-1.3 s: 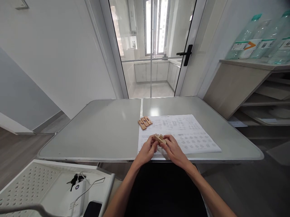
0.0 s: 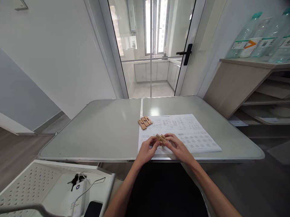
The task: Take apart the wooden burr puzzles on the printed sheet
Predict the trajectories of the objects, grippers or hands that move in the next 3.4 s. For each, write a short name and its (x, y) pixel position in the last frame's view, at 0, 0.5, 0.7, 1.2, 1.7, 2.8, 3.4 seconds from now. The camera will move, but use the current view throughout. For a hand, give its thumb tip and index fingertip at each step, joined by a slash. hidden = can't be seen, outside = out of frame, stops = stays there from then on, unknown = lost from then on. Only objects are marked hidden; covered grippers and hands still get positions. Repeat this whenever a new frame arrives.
notched wooden puzzle piece: (158, 138) (157, 137) (156, 137) (156, 138) (152, 138) (159, 146) (159, 146)
notched wooden puzzle piece: (163, 138) (162, 137) (162, 137) (161, 137) (166, 137) (157, 138) (158, 138)
left hand: (160, 142)/(161, 141) (160, 141)/(160, 141) (160, 141)/(160, 142) (160, 140)/(160, 142) (155, 138)/(152, 134) (163, 148)/(157, 133) (164, 146)/(158, 136)
right hand: (165, 143)/(162, 142) (164, 143)/(163, 141) (164, 144)/(162, 141) (164, 145)/(162, 142) (168, 138)/(168, 138) (167, 138)/(164, 140) (166, 138)/(166, 138)

